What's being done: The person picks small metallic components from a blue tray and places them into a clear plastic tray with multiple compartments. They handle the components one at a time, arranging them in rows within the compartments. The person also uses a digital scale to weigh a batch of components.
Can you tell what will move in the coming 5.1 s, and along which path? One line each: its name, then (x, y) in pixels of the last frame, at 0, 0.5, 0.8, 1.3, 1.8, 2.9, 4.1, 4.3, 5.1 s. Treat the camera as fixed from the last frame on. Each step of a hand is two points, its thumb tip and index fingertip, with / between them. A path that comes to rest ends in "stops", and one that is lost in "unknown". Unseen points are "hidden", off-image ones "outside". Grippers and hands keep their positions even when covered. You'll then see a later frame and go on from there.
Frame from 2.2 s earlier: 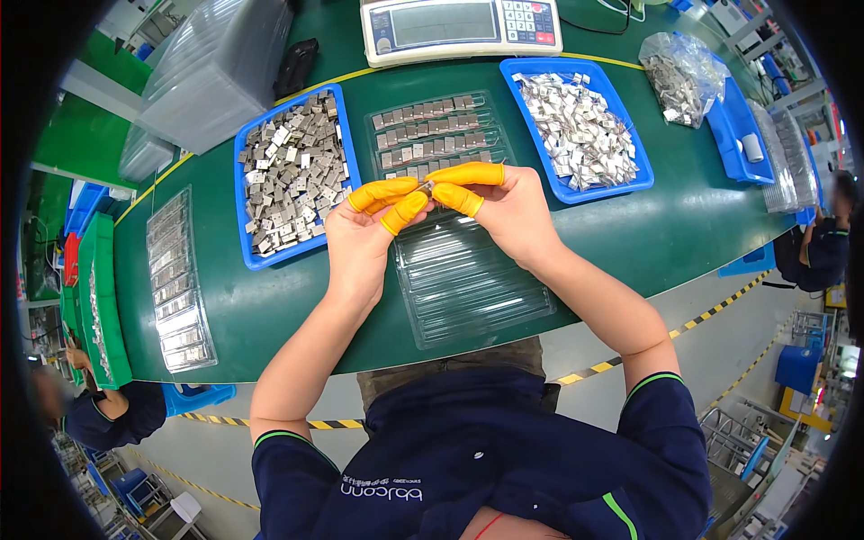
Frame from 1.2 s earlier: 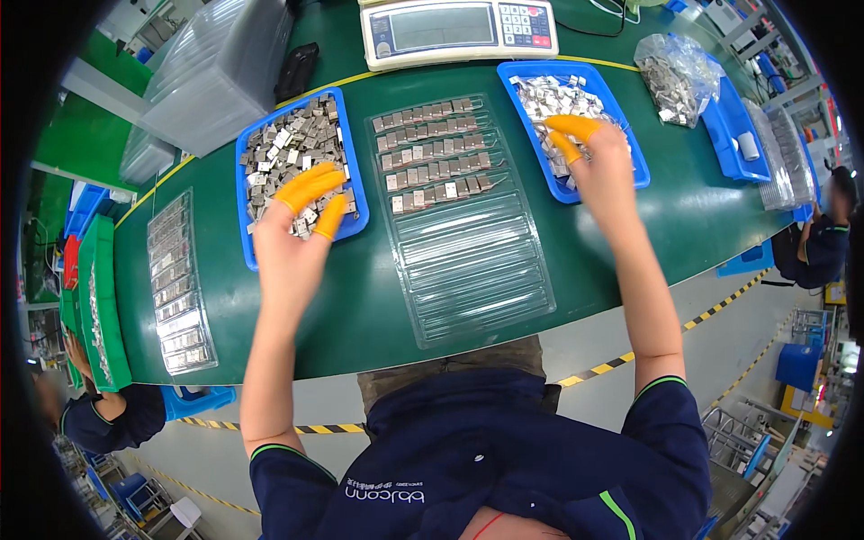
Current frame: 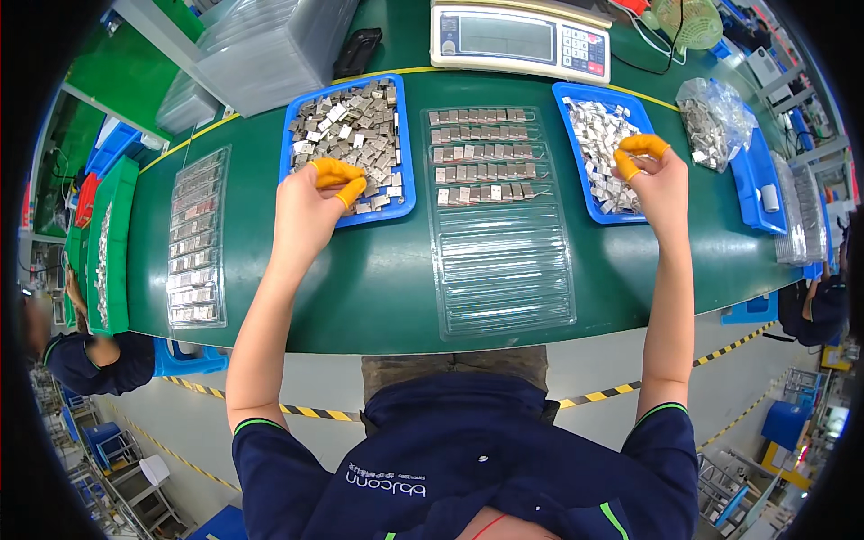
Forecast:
small metal connector shell: (363, 182) (462, 153) (468, 173) (459, 172) (472, 180) (484, 207) (500, 217) (490, 196) (511, 229)
small white connector insert: (620, 151) (541, 143) (532, 143) (482, 176) (488, 179) (493, 209) hidden hidden hidden
left hand: (362, 185)/(355, 173) (450, 162)/(451, 143) (455, 181)/(460, 159) (457, 181)/(457, 157) (456, 184)/(458, 165) (477, 211)/(475, 196) (491, 211)/(494, 216) (488, 205)/(493, 203) (508, 247)/(511, 231)
right hand: (620, 159)/(627, 136) (552, 144)/(550, 126) (540, 152)/(533, 135) (491, 187)/(490, 166) (498, 193)/(498, 171) (490, 219)/(486, 197) (523, 231)/(521, 215) (514, 217)/(523, 194) (526, 252)/(516, 235)

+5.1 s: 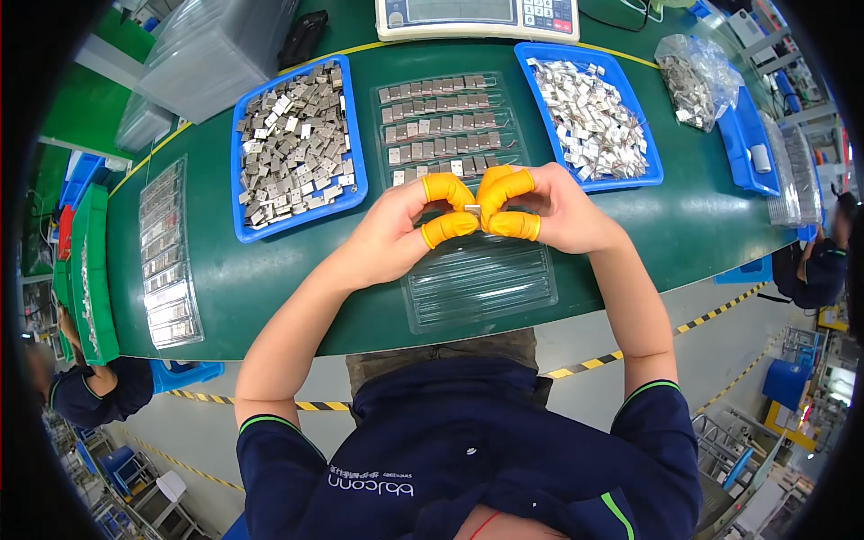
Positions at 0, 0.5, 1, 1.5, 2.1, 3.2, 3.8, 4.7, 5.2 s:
small metal connector shell: (473, 208) (488, 142) (505, 155) (498, 156) (507, 152) stops
left hand: (470, 228)/(473, 210) (483, 153)/(487, 156) (479, 206)/(485, 149) (480, 206)/(492, 163) (488, 211)/(491, 161) (425, 256)/(421, 201) (423, 281)/(419, 221) (435, 276)/(420, 207) (434, 254)/(437, 188)
right hand: (491, 232)/(479, 214) (508, 168)/(513, 148) (522, 161)/(523, 150) (519, 169)/(515, 158) (524, 157)/(521, 141) (528, 148)/(527, 134) (550, 117)/(539, 100) unknown

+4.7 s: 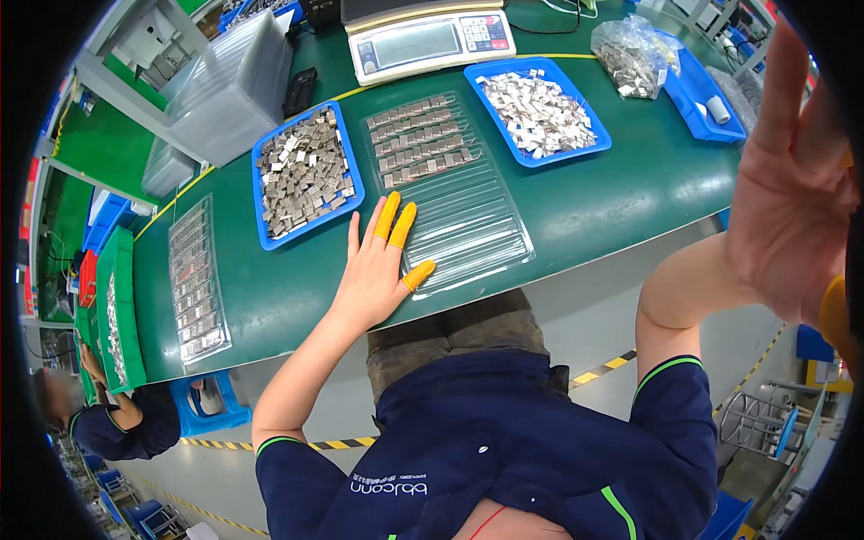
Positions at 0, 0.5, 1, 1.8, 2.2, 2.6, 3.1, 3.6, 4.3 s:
small metal connector shell: hidden hidden hidden (326, 156) (303, 170) (344, 177) (386, 189) (401, 203) (409, 207)
small white connector insert: hidden hidden hidden hidden hidden hidden (528, 63) (407, 191) (412, 199)
left hand: (430, 265)/(409, 209) (426, 246)/(419, 189) (306, 180)/(299, 170) (319, 190)/(312, 185) (310, 173)/(305, 159) (343, 180)/(334, 159) (382, 197)/(381, 180) (396, 214)/(396, 201) (403, 224)/(398, 206)

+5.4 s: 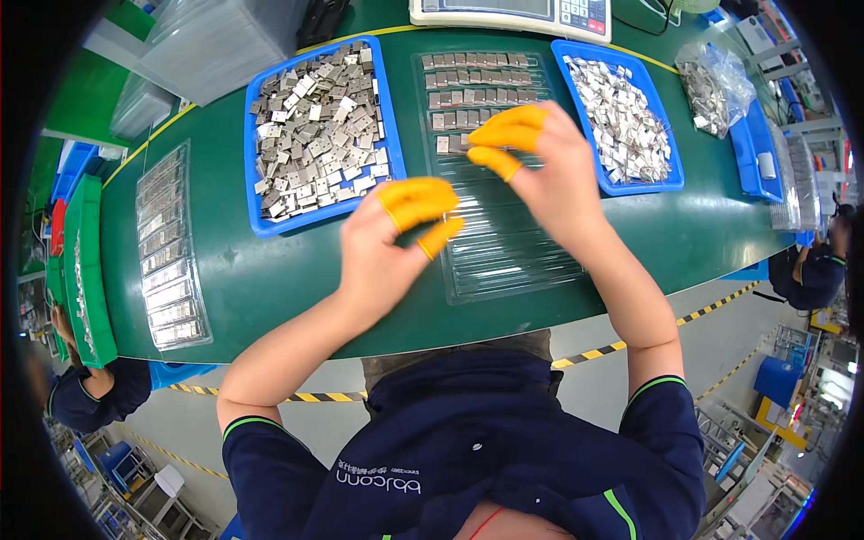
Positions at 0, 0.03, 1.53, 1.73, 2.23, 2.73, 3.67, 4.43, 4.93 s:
small metal connector shell: (467, 148) (460, 156) (445, 144) stops
small metal connector shell: hidden hidden hidden hidden (387, 117) (457, 169) (455, 146) (465, 171) (461, 168)
small white connector insert: hidden hidden hidden hidden (634, 85) (627, 81) (477, 139) (473, 171) hidden
left hand: (453, 229)/(454, 206) (457, 237)/(462, 219) (346, 165)/(341, 142) (351, 161)/(345, 139) (390, 131)/(389, 105) (455, 181)/(462, 161) (438, 156)/(441, 135) (450, 181)/(450, 158) (447, 180)/(448, 155)
right hand: (482, 161)/(479, 146) (480, 159)/(478, 145) (612, 110)/(615, 97) (612, 107)/(615, 96) (636, 90)/(638, 85) (629, 89)/(636, 85) (498, 143)/(486, 130) (485, 176)/(472, 160) (475, 178)/(472, 158)

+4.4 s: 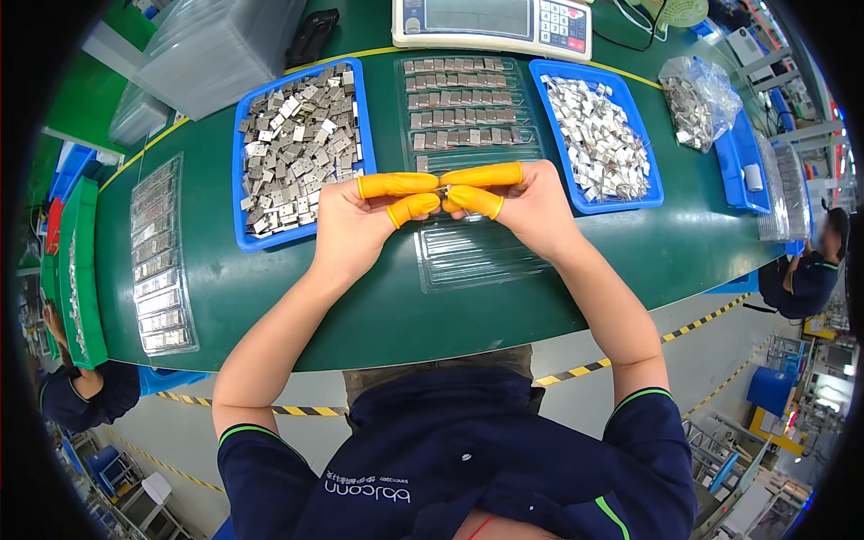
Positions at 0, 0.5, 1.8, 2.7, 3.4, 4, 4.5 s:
small metal connector shell: (440, 192) (436, 190) (432, 164) stops
small metal connector shell: hidden hidden hidden hidden hidden (341, 148) (392, 141)
small white connector insert: hidden hidden hidden hidden hidden (611, 103) (621, 82)
left hand: (424, 202)/(426, 179) (420, 201)/(422, 177) (383, 237)/(360, 170) (397, 244)/(381, 168) (337, 148)/(325, 120) (347, 158)/(340, 145) (384, 156)/(384, 126)
right hand: (457, 197)/(446, 181) (446, 199)/(444, 179) (580, 131)/(594, 111) (607, 123)/(614, 119) (608, 117)/(618, 106) (615, 110)/(623, 103) (615, 94)/(628, 82)

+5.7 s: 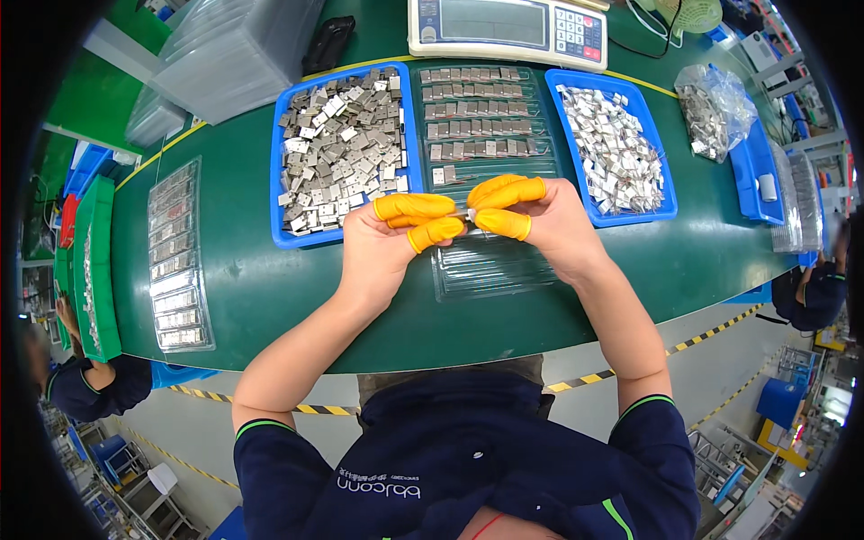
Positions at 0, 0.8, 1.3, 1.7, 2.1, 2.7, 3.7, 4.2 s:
small metal connector shell: (460, 216) (464, 173) stops
small metal connector shell: hidden hidden hidden hidden (382, 140) (408, 159) (446, 183) (459, 203)
small white connector insert: hidden hidden hidden hidden hidden (617, 129) (463, 181) (472, 203)
left hand: (449, 226)/(445, 205) (394, 169)/(396, 148) (382, 168)/(375, 138) (384, 164)/(375, 145) (364, 153)/(362, 134) (387, 161)/(407, 146) (436, 193)/(440, 172) (445, 214)/(449, 191)
right hand: (482, 219)/(473, 200) (490, 180)/(485, 165) (588, 132)/(589, 113) (604, 154)/(610, 142) (622, 150)/(628, 139) (628, 136)/(632, 125) (486, 188)/(482, 172) (476, 213)/(467, 198)

